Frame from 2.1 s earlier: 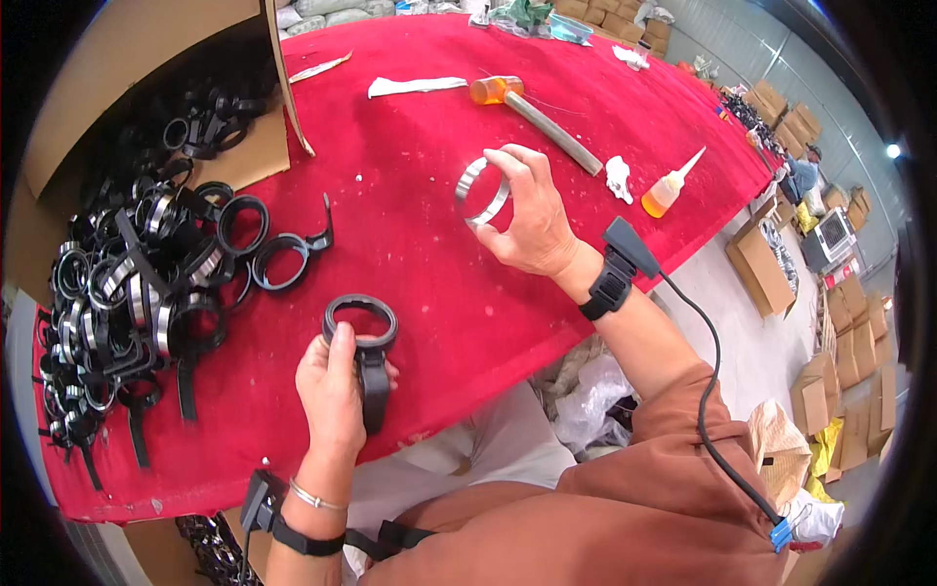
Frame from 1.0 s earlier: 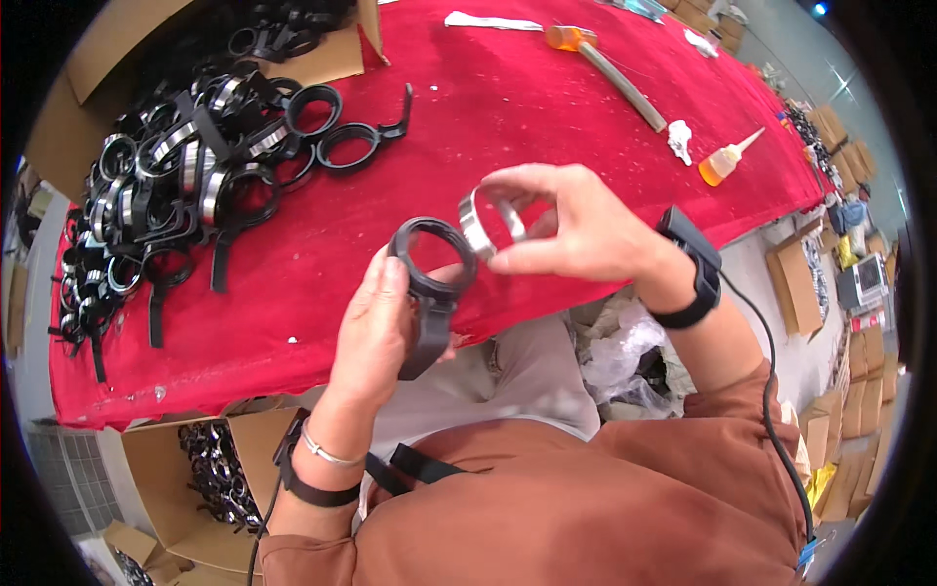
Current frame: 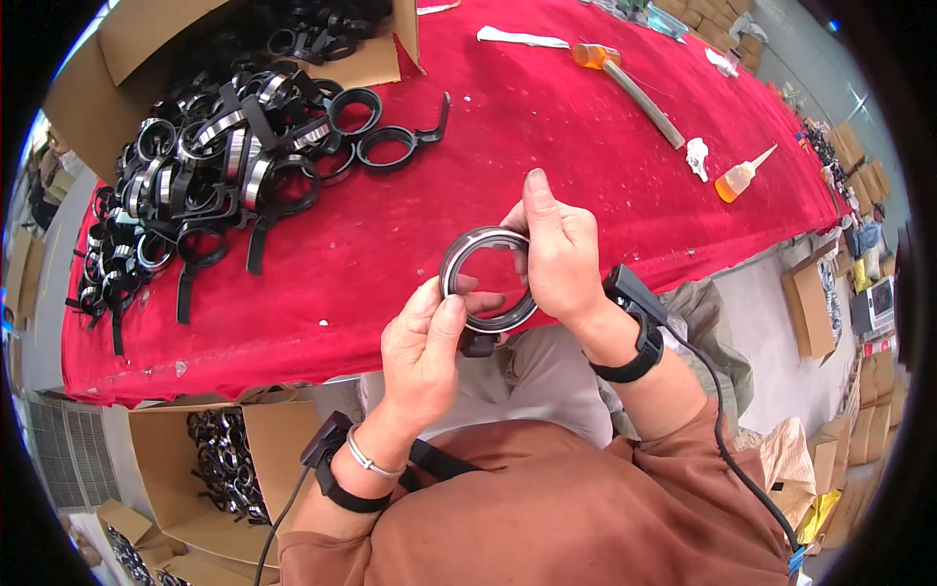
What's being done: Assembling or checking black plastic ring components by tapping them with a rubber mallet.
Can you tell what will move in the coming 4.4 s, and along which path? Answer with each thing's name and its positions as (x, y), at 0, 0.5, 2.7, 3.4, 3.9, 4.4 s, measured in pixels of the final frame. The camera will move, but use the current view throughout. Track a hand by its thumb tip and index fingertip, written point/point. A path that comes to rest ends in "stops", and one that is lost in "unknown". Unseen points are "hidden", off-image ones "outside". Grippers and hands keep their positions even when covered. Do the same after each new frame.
silver metal ring: (489, 280) (430, 286) hidden hidden hidden hidden
black plastic ring bracket: (488, 287) (434, 292) (321, 117) stops
left hand: (452, 296)/(472, 281) (402, 317)/(420, 300) unknown
right hand: (534, 174)/(496, 236) (483, 190)/(464, 251) (353, 119)/(355, 105) (732, 20)/outside (697, 166)/(697, 165) (648, 124)/(658, 114)

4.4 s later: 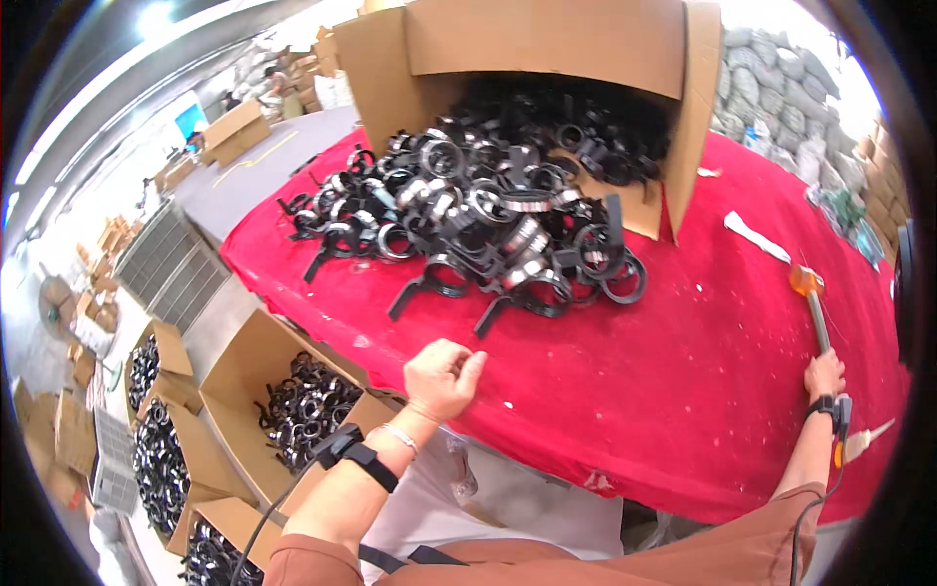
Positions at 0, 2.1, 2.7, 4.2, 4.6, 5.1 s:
orange rubber mallet: (815, 311) (672, 284) (683, 295) (668, 267) (678, 286) (680, 287)
right hand: (819, 365)/(830, 358) (672, 360)/(693, 347) (685, 368)/(705, 351) (669, 352)/(691, 339) (684, 358)/(700, 346) (691, 355)/(692, 359)

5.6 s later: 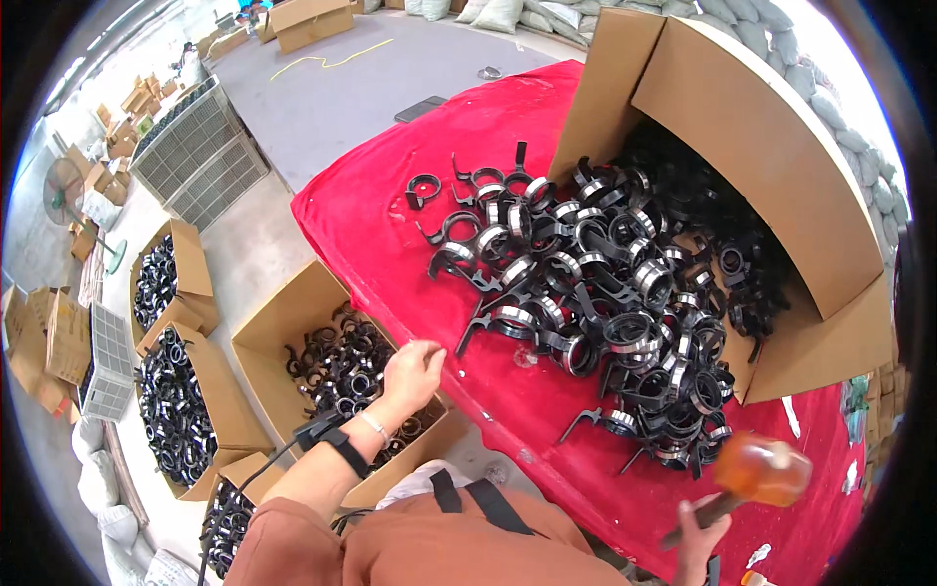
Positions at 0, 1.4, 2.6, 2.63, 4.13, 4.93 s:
orange rubber mallet: (736, 492) (494, 319) (521, 408) (520, 409) (441, 316) (471, 286)
black ring bracket with metal band: (452, 259) (446, 204) (431, 352) (431, 352) (411, 329) (411, 332)
left hand: (441, 353)/(435, 348) (429, 220)/(440, 240) (421, 362)/(423, 374) (421, 361)/(424, 372) (419, 341)/(419, 357) (410, 337)/(419, 357)
right hand: (684, 507)/(697, 507) (481, 343)/(489, 364) (522, 428)/(526, 426) (520, 430)/(526, 428) (450, 353)/(457, 316) (470, 321)/(480, 311)

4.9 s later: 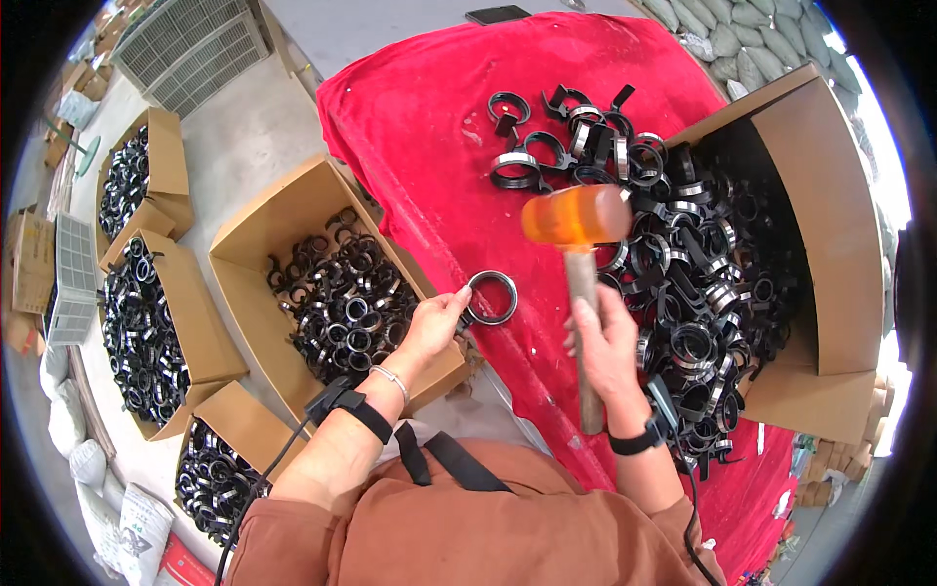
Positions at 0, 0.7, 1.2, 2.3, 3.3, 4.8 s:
orange rubber mallet: (580, 261) (538, 277) (588, 335) (563, 384) (537, 338) (520, 252)
black ring bracket with metal band: (515, 171) (515, 171) (515, 171) (508, 169) (491, 288) (491, 283)
left hand: (466, 290)/(469, 313) (469, 289)/(475, 312) (464, 292)/(474, 311) (549, 224)/(532, 215) (475, 315)/(460, 315) (471, 295)/(469, 309)
right hand: (574, 306)/(580, 291) (542, 321)/(562, 280) (574, 380)/(598, 340) (563, 415)/(574, 384) (539, 375)/(555, 342) (535, 296)/(547, 255)

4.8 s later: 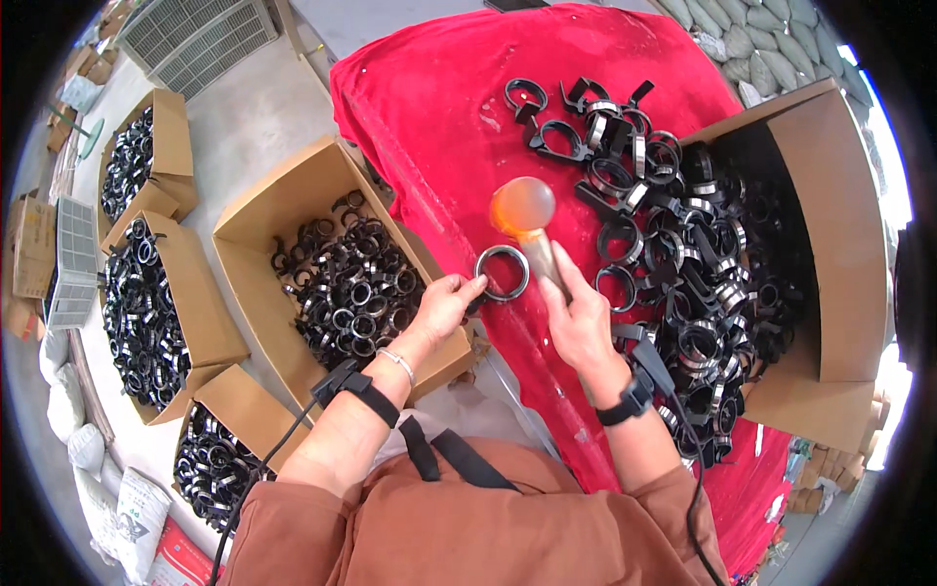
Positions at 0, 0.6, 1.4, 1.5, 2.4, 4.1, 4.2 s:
orange rubber mallet: (534, 242) (554, 261) (556, 341) (562, 340) (562, 383) (589, 344) (590, 351)
black ring bracket with metal band: (632, 198) (632, 198) (632, 198) (632, 198) (628, 197) (509, 285) (510, 287)
left hand: (481, 284)/(478, 298) (476, 285)/(472, 299) (480, 282)/(477, 296) (478, 282)/(475, 297) (593, 227)/(591, 208) (487, 296)/(476, 308) (488, 297)/(476, 308)
right hand: (548, 287)/(561, 246) (560, 300)/(578, 259) (558, 378)/(571, 343) (562, 381)/(575, 348) (561, 413)/(571, 389) (580, 385)/(598, 347) (582, 388)/(602, 350)

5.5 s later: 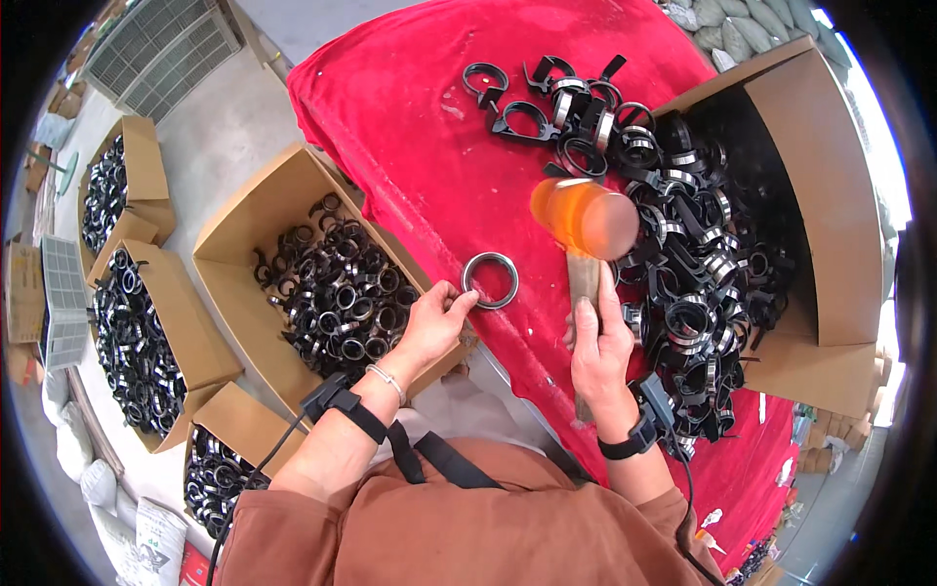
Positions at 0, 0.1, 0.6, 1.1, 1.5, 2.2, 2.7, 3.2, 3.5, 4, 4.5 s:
orange rubber mallet: (584, 261) (560, 276) (559, 332) (562, 353) (560, 355) (565, 344) (562, 350) (518, 266) (579, 250) (534, 263) (574, 308)
black ring bracket with metal band: (523, 120) (523, 120) (523, 120) (523, 120) (541, 117) (475, 276) (486, 275) (491, 277) (485, 277) (489, 276) (482, 280)
left hand: (470, 297)/(461, 308) (472, 295)/(462, 307) (466, 302)/(459, 310) (483, 192)/(491, 162) (510, 124)/(505, 115) (460, 300)/(457, 313) (462, 276)/(458, 305) (467, 276)/(464, 301) (461, 276)/(461, 299) (466, 275)/(463, 298) (459, 283)/(459, 303)
right hand: (578, 308)/(594, 266) (558, 319)/(575, 282) (558, 369)/(569, 336) (561, 382)/(572, 352) (561, 384)/(568, 356) (561, 381)/(574, 347) (551, 384)/(569, 345) (530, 311)/(543, 270) (568, 302)/(587, 259) (539, 306)/(554, 267) (568, 346)/(584, 306)

